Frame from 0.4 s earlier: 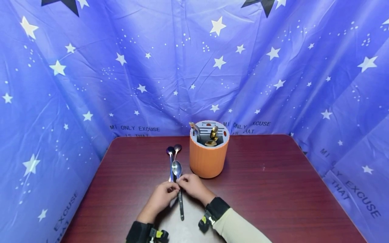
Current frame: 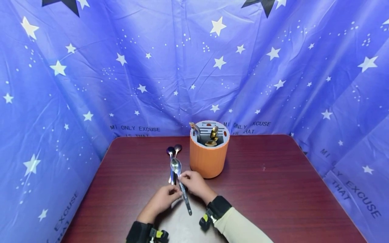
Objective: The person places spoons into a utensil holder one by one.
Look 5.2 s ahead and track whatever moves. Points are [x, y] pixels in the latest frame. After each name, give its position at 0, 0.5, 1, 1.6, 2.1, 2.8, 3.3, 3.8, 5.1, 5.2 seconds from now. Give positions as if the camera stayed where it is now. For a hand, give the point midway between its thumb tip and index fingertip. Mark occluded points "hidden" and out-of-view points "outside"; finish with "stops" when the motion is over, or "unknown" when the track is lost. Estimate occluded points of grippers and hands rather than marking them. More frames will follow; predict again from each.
large silver spoon: [182, 183] [182, 177] [186, 169] [196, 146] [203, 128] [204, 130] [200, 134] stops
left hand: [184, 195] [187, 195] [190, 187] [198, 162] [204, 147] [207, 139] [200, 141] [188, 150] [179, 178] [178, 178]
right hand: [181, 179] [183, 173] [189, 165] [200, 142] [208, 123] [209, 122] [207, 126] [186, 149] [183, 177] [183, 177]

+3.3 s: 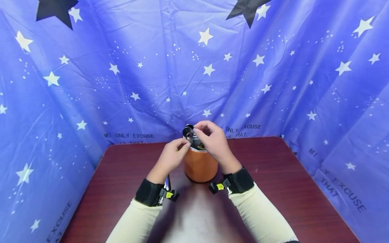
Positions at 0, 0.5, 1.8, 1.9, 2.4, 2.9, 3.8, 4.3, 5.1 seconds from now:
iridescent purple spoon: [168, 181] [168, 181] [168, 181] [168, 181] [168, 181] [165, 168] [168, 170] [171, 172] [170, 174]
left hand: [192, 144] [181, 153] [173, 182] [173, 182] [169, 181] [170, 179] [172, 186] [174, 189] [174, 185]
right hand: [197, 129] [179, 152] [177, 181] stops

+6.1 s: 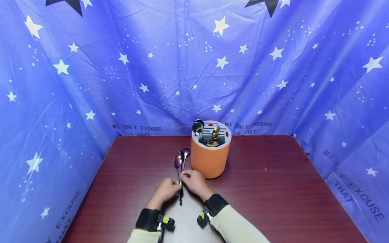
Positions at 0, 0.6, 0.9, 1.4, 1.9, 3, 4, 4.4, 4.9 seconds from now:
iridescent purple spoon: [180, 178] [182, 182] [184, 175] [193, 163] [215, 137] [230, 132] stops
black spoon: [181, 177] [181, 177] [181, 177] [181, 177] [181, 177] [181, 177] [181, 177] [181, 177] [189, 168]
left hand: [181, 189] [185, 195] [185, 195] [195, 186] [213, 165] [219, 147] [187, 175] [185, 181] [183, 179]
right hand: [183, 176] [183, 177] [186, 172] [194, 158] [216, 132] [233, 119] [186, 172] [187, 179] [188, 178]

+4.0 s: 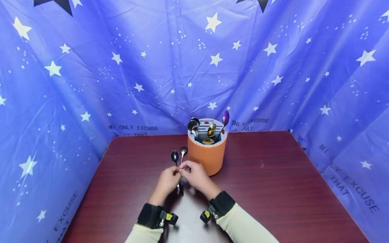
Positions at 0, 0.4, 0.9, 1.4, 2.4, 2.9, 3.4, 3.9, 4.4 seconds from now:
black spoon: [177, 166] [177, 166] [179, 168] [180, 171] [181, 180] [181, 182] [181, 177] [188, 158] [200, 131]
left hand: [184, 173] [182, 180] [180, 178] [181, 181] [183, 191] [184, 192] [187, 191] [192, 183] [199, 152]
right hand: [182, 171] [185, 177] [185, 177] [185, 177] [185, 179] [184, 177] [184, 172] [190, 153] [203, 126]

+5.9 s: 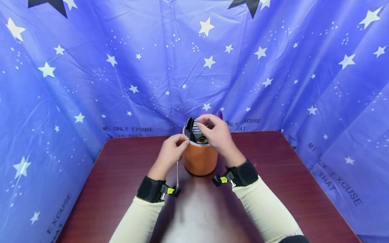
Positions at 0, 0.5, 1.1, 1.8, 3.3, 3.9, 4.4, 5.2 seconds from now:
left hand: [191, 141] [184, 157] [180, 176] [180, 177] [179, 180] [182, 181] [180, 184] [179, 187]
right hand: [200, 122] [184, 152] [181, 174] stops

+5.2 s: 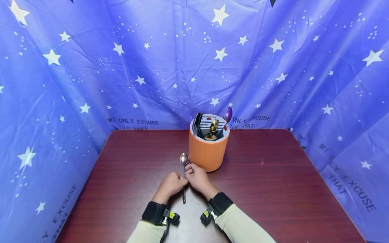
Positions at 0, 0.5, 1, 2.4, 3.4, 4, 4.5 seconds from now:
rose gold spoon: [184, 176] [184, 177] [183, 175] [190, 157] [206, 120] [206, 119] [202, 131]
left hand: [185, 184] [186, 189] [187, 191] [192, 181] [203, 143] [207, 137] [199, 139]
right hand: [188, 172] [188, 173] [187, 171] [192, 156] [210, 116] [210, 114] [221, 125]

